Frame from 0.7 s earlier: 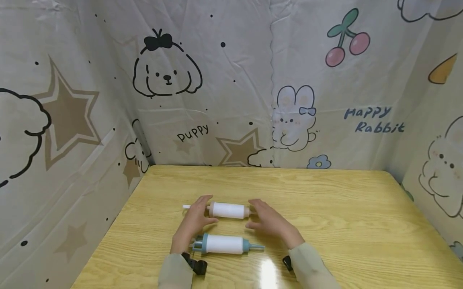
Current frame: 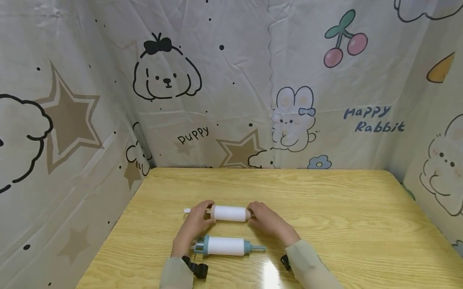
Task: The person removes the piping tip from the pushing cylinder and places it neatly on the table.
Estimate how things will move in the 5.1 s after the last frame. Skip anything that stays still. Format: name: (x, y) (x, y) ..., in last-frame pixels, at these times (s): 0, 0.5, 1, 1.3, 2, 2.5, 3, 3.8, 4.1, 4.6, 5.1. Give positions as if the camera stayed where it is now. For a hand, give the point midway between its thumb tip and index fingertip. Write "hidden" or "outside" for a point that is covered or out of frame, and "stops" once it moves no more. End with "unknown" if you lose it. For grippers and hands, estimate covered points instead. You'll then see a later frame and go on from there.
white piping cylinder with pink collar: (225, 213) (225, 211) (224, 206) (228, 206) (242, 207) (253, 208) (257, 208) stops
pink screw ring: (248, 214) (249, 211) (249, 205) (253, 205) (267, 206) (280, 209) (284, 209) stops
left hand: (215, 209) (215, 208) (214, 203) (217, 203) (230, 203) (242, 205) (246, 205) stops
right hand: (247, 215) (248, 210) (247, 205) (252, 205) (265, 207) (278, 208) stops

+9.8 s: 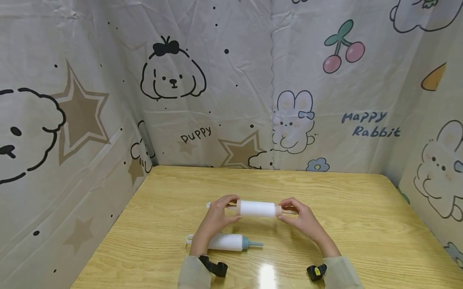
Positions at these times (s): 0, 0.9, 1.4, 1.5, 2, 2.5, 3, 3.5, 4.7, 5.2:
white piping cylinder with pink collar: (252, 209) (248, 209) (247, 212) (247, 213) (245, 217) stops
pink screw ring: (279, 210) (279, 210) (279, 210) (279, 210) (279, 211) (278, 211) (278, 211) (278, 211) (272, 213) (265, 215)
thin pink piping tip: (288, 212) (287, 212) (288, 213) (288, 213) (288, 213) (287, 213) (287, 213) (287, 213) (281, 215) (275, 217)
left hand: (241, 206) (238, 206) (235, 208) (236, 209) (235, 213) (234, 214) (234, 214) (234, 209) (250, 209) (258, 213)
right hand: (276, 209) (276, 209) (277, 209) (276, 209) (277, 209) (276, 210) (276, 210) (276, 210) (271, 212) (264, 215)

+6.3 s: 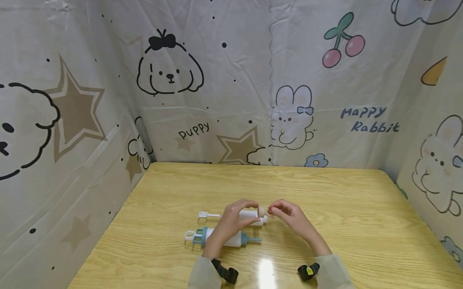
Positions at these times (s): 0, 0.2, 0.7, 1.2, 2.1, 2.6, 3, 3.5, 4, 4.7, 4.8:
pink screw ring: (261, 211) (261, 210) (261, 211) (262, 215) (263, 216) (262, 213) (264, 212) (270, 211) (279, 212) (293, 213) (295, 213)
thin pink piping tip: (268, 212) (269, 212) (268, 213) (266, 216) (258, 216) (257, 213) (257, 213) (257, 211) (260, 211) (268, 212) (270, 213)
left hand: (258, 210) (258, 210) (257, 210) (258, 214) (258, 214) (257, 211) (256, 211) (254, 209) (257, 209) (266, 211) (268, 211)
right hand: (269, 207) (271, 210) (270, 214) (267, 217) (265, 214) (261, 210) (263, 210) (269, 208) (278, 208) (292, 211) (293, 211)

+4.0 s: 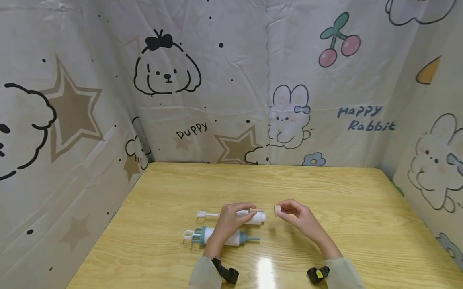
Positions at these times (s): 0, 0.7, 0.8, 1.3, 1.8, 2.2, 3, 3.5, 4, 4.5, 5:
pink screw ring: (277, 210) (291, 212) (293, 212) (301, 214) (309, 215) (313, 215) (312, 216) (312, 221) (313, 224) stops
thin pink piping tip: (258, 210) (266, 211) (268, 212) (275, 214) (280, 214) (283, 214) (283, 214) (284, 215) (285, 216) (287, 216) (290, 218)
left hand: (255, 208) (264, 210) (265, 210) (272, 211) (278, 211) (280, 212) (281, 212) (282, 213) (282, 213) (285, 214) (289, 217)
right hand: (276, 207) (289, 209) (291, 210) (299, 211) (308, 212) (311, 213) (310, 214) (310, 219) stops

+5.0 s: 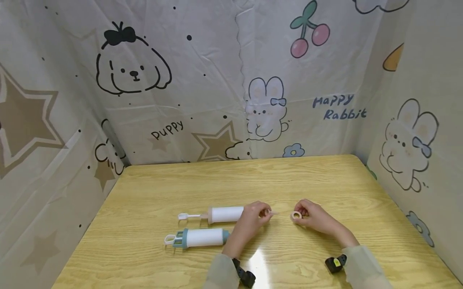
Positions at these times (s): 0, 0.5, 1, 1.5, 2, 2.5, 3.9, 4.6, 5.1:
left hand: (271, 211) (272, 214) (269, 216) (269, 217) (268, 217) (270, 218) (227, 217) (192, 229) (189, 234)
right hand: (291, 214) (291, 214) (291, 214) (291, 214) (291, 215) (291, 214) (262, 214) (233, 227) (225, 235)

